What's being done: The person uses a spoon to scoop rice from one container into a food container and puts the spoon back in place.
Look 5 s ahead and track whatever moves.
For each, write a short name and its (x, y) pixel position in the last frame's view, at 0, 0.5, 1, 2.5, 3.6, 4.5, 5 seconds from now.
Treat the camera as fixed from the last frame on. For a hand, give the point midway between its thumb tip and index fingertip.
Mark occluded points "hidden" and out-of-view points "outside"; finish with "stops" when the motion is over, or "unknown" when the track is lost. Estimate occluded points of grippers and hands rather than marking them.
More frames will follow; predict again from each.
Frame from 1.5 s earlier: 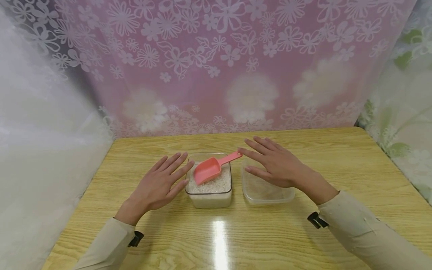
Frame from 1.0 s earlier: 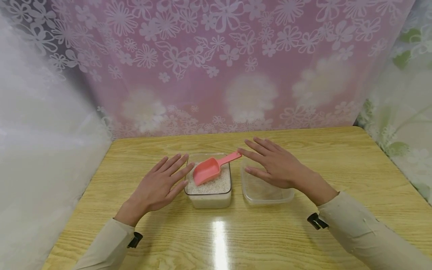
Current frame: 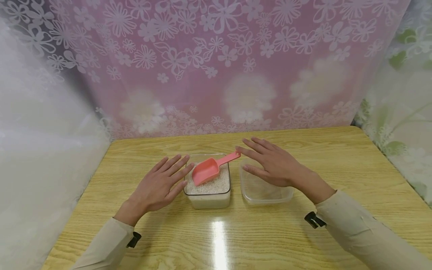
pink plastic scoop: (210, 169) (210, 169) (210, 169) (210, 169) (211, 169) (218, 164) (217, 163)
right hand: (245, 158) (243, 150) (241, 142) (242, 143) (236, 155) (240, 147) (239, 144)

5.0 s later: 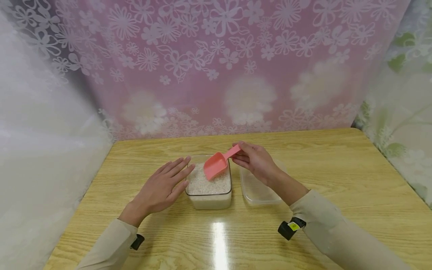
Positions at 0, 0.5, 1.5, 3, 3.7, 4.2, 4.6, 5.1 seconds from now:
pink plastic scoop: (219, 164) (218, 163) (222, 155) (222, 161) (221, 169) stops
right hand: (240, 145) (242, 144) (246, 136) (234, 143) (236, 151) (239, 154) stops

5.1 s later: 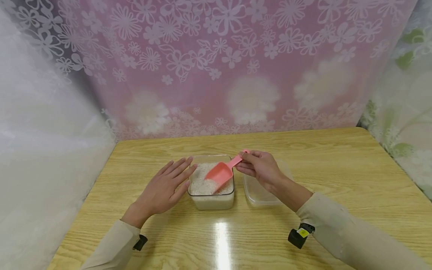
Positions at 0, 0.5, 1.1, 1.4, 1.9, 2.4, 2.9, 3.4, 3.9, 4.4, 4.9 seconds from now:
pink plastic scoop: (223, 173) (223, 172) (223, 168) (224, 166) (240, 159) (262, 159) (274, 168) (272, 174) (271, 177) (269, 181) (269, 182)
right hand: (244, 155) (245, 154) (246, 151) (248, 150) (264, 144) (287, 146) (299, 155) (297, 160) (295, 163) (294, 165) (292, 165)

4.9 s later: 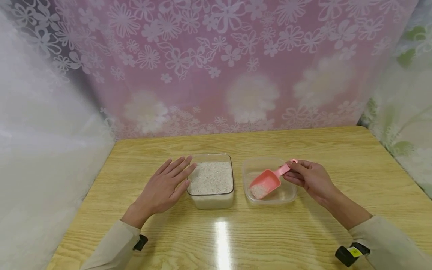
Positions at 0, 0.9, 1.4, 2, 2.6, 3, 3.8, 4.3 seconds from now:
pink plastic scoop: (269, 181) (270, 182) (273, 182) (277, 181) (280, 178) (282, 178) (286, 170) (286, 160)
right hand: (292, 165) (291, 162) (292, 161) (295, 159) (297, 158) (299, 157) (307, 149) (313, 140)

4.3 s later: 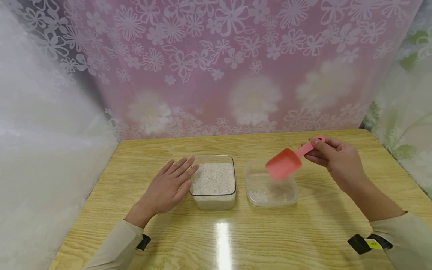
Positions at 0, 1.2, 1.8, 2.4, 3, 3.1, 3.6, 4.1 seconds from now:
pink plastic scoop: (288, 161) (235, 160) (223, 172) (219, 175) (216, 177) stops
right hand: (315, 142) (260, 140) (243, 151) (239, 156) (235, 158) stops

